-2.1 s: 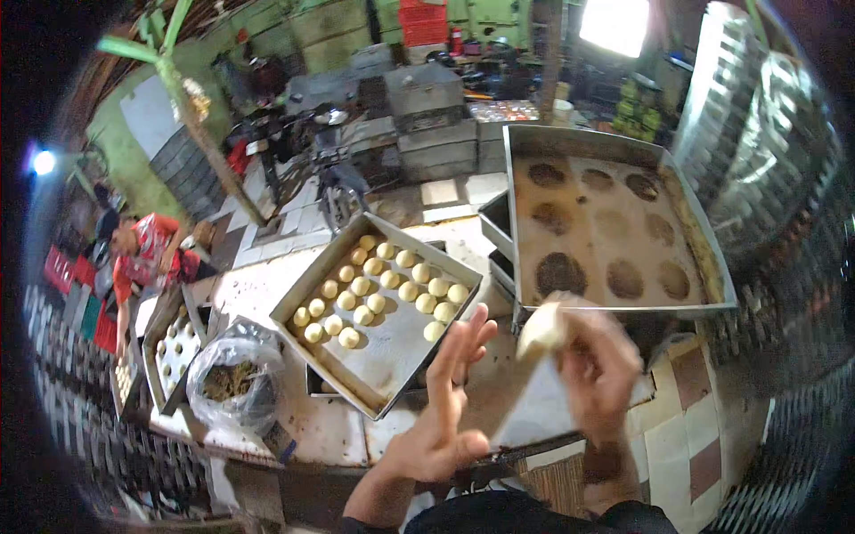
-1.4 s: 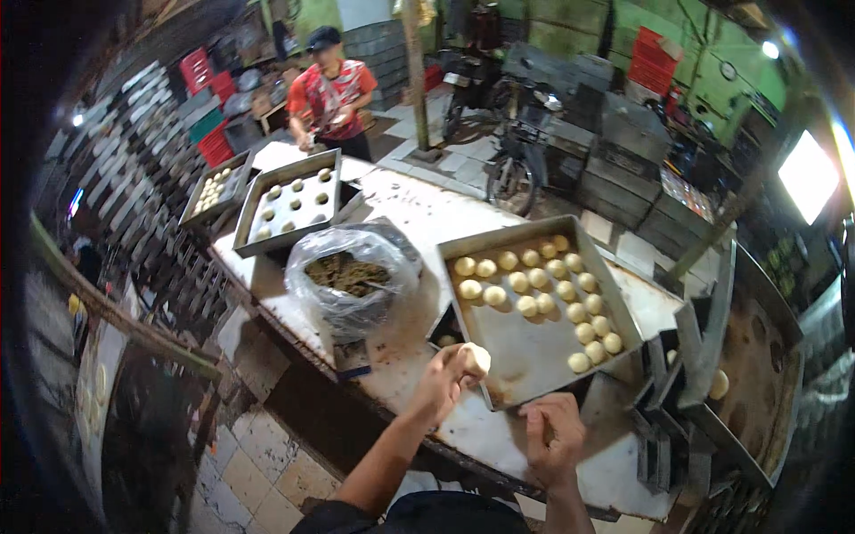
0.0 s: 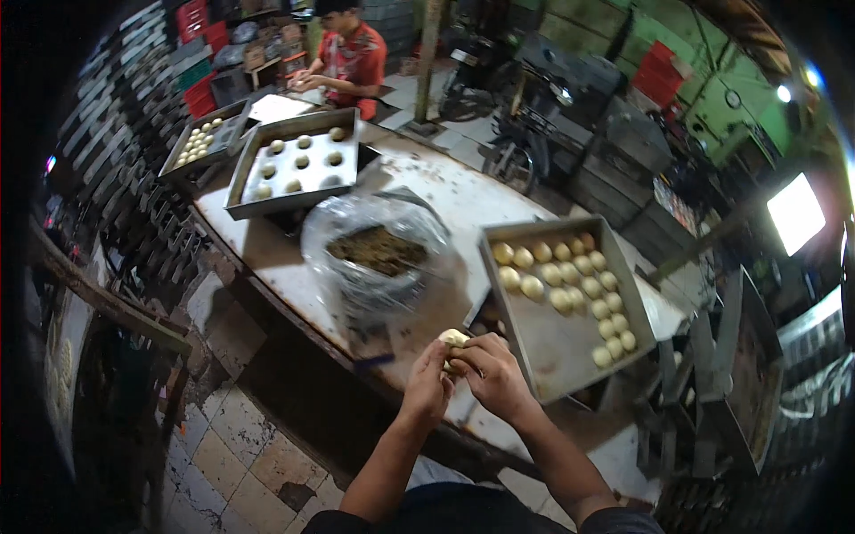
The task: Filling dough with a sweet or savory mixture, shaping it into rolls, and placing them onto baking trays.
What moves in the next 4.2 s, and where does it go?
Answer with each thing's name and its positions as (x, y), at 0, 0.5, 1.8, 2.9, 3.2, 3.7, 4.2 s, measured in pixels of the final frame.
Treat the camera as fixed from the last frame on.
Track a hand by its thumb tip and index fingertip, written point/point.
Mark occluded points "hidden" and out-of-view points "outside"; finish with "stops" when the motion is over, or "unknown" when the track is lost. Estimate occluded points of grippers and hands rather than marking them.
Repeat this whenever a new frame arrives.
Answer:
pale dough ball: (454, 343) (612, 434) hidden (739, 415) stops
pale dough ball: (560, 299) (560, 299) (560, 299) (549, 291) (484, 388) (321, 334) (329, 327)
left hand: (438, 344)/(459, 341) (619, 440)/(617, 421) (483, 445)/(490, 452) (546, 303)/(546, 294) (487, 388)/(492, 386) (327, 337)/(336, 332) (335, 333)/(340, 319)
right hand: (463, 362)/(463, 354) (619, 457)/(632, 425) (490, 456)/(492, 447) (680, 418)/(670, 412) (526, 337)/(524, 333) (426, 271)/(427, 265) (385, 243)/(385, 237)

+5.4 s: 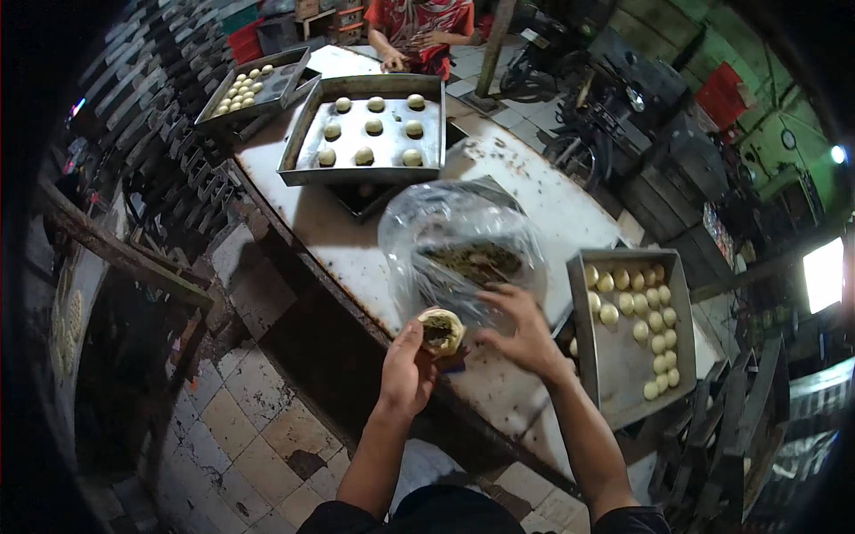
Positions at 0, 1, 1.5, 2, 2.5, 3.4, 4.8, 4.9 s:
pale dough ball: (438, 331) (625, 518) (565, 456) (691, 479) (748, 480) stops
pale dough ball: (651, 390) (651, 390) (651, 390) (651, 390) (655, 375) (412, 325) (437, 327) (457, 336)
metal spoon: hidden hidden hidden hidden hidden hidden (519, 291) (541, 319)
left hand: (415, 322)/(438, 312) (633, 515)/(641, 504) (563, 447)/(561, 450) (692, 497)/(687, 489) (659, 379)/(654, 371) (423, 328)/(422, 316) (448, 330)/(450, 326) (465, 339)/(466, 335)
right hand: (490, 329)/(488, 296) (628, 527)/(637, 520) (572, 462)/(578, 452) (678, 495)/(676, 477) (747, 486)/(750, 481) (503, 272)/(511, 264) (533, 298)/(533, 298) (550, 332)/(551, 327)

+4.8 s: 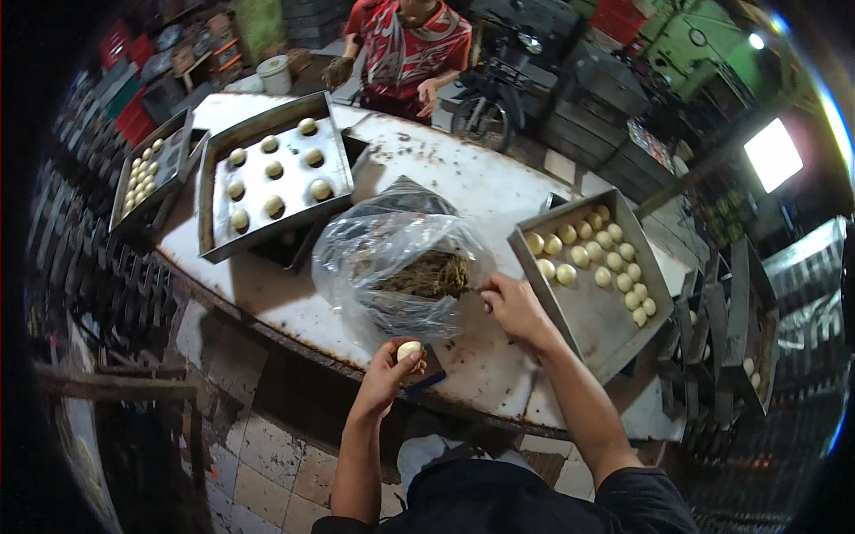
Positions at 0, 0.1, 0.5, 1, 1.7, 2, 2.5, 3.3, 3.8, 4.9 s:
pale dough ball: (409, 352) (430, 354) (504, 398) (475, 408) (428, 422) (329, 411) (350, 365) hidden hidden (466, 340)
metal spoon: (474, 290) (507, 310) (537, 379) (544, 383) (458, 286) (451, 282) (442, 278) (538, 380) (541, 381) (558, 387)
left hand: (420, 352)/(421, 345) (439, 355)/(439, 348) (514, 402)/(505, 380) (513, 405)/(516, 369) (439, 426)/(434, 411) (337, 412)/(332, 398) (354, 368)/(355, 354) (513, 397)/(514, 359) (517, 395)/(523, 356) (479, 343)/(475, 331)
right hand: (491, 292)/(490, 291) (518, 319)/(517, 314) (537, 394)/(538, 380) (542, 389)/(544, 382) (476, 293)/(467, 281) (431, 253)/(429, 249) (452, 278)/(453, 277) (540, 386)/(539, 377) (537, 380)/(539, 371) (569, 403)/(569, 395)

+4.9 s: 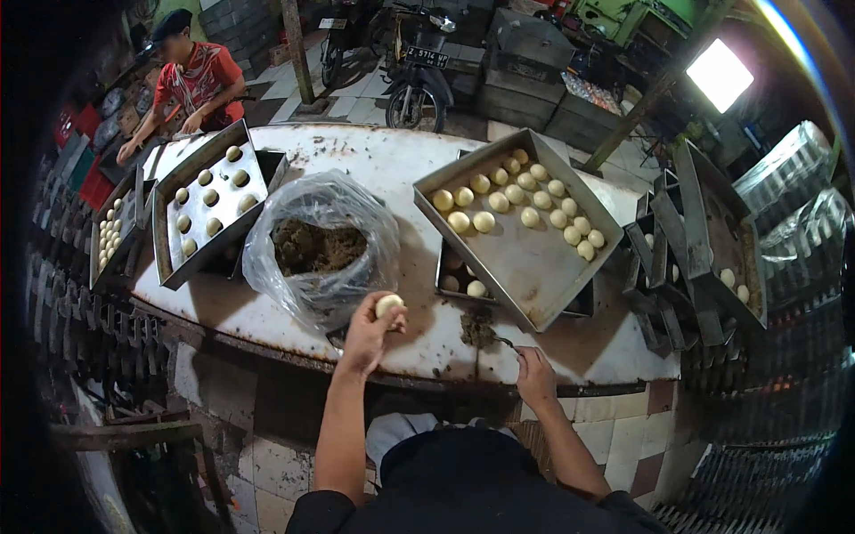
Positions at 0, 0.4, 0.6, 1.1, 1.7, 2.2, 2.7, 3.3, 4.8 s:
pale dough ball: (389, 308) (434, 428) (432, 447) (432, 397) (412, 328) (507, 373) (545, 485) (620, 502) (712, 227)
metal spoon: (506, 342) (494, 353) (499, 348) (479, 355) (478, 348) (521, 350) stops
left hand: (398, 307)/(395, 299) (421, 422)/(415, 412) (416, 439)/(408, 427) (433, 390)/(428, 379) (389, 324)/(408, 317) (484, 369)/(486, 354) (542, 465)/(525, 438) (623, 510)/(644, 491) (534, 229)/(532, 208)
right hand: (524, 357)/(523, 349) (511, 362)/(501, 351) (508, 358)/(500, 350) (481, 358)/(482, 350) (480, 353)/(483, 352) (499, 388)/(496, 342) (547, 476)/(554, 462) (625, 498)/(636, 486) (723, 233)/(723, 215)

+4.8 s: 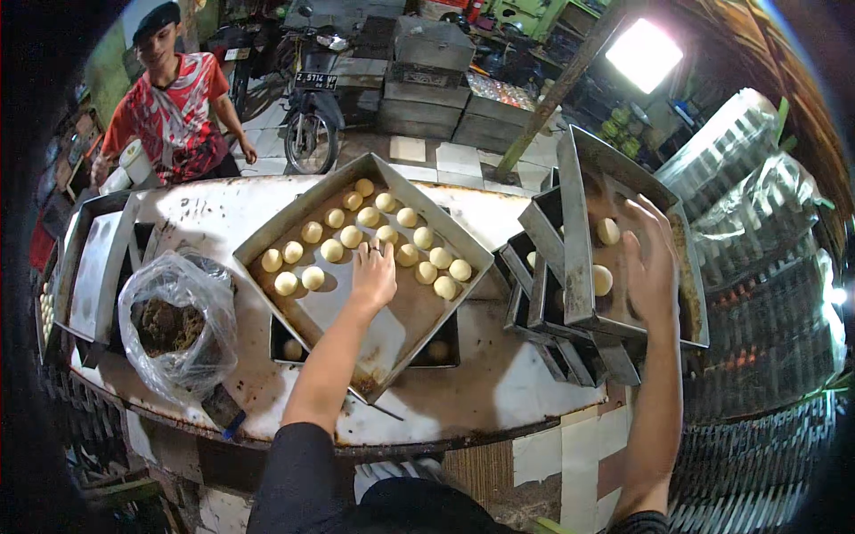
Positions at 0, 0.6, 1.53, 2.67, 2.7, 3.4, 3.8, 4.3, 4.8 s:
pale dough ball: (377, 248) (450, 462) (271, 435) (523, 484) (530, 484) hidden hidden (664, 311) hidden
left hand: (388, 267)/(384, 244) (451, 456)/(453, 440) (265, 425)/(275, 421) (525, 460)/(524, 442) (536, 466)/(532, 445) (407, 486)/(425, 460) (459, 469)/(466, 454) (645, 380)/(654, 302) (442, 276)/(438, 265)
right hand: (622, 244)/(621, 217) (518, 462)/(511, 455) (357, 412)/(349, 400) (534, 499)/(538, 491) (539, 497)/(543, 488) (424, 505)/(429, 498) (456, 474)/(458, 466) (651, 321)/(661, 295) (600, 237)/(598, 219)

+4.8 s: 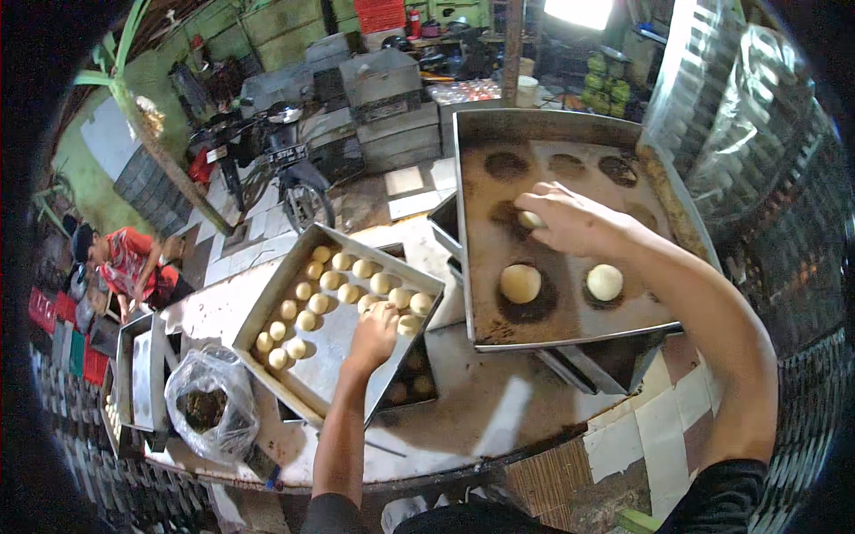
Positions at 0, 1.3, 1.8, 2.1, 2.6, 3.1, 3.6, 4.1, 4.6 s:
pale dough ball: (409, 324) (279, 489) (354, 470) (321, 450) (275, 499) (246, 518) (256, 514) (259, 506) (304, 508)
metal spoon: (383, 449) (371, 443) (363, 460) (352, 455) hidden hidden hidden hidden hidden
left hand: (399, 316)/(396, 305) (280, 485)/(284, 480) (354, 466)/(359, 462) (302, 447)/(318, 441) (265, 490)/(276, 483) (250, 519)/(251, 506) (255, 518)/(248, 506) (258, 506)/(259, 491) (301, 500)/(321, 502)
right hand: (532, 224)/(525, 203) (370, 460)/(366, 449) (356, 464)/(359, 466) (359, 461)/(357, 458) (284, 513)/(269, 483) (250, 520)/(245, 509) (262, 509)/(261, 503) (264, 503)/(261, 497) (312, 516)/(308, 504)

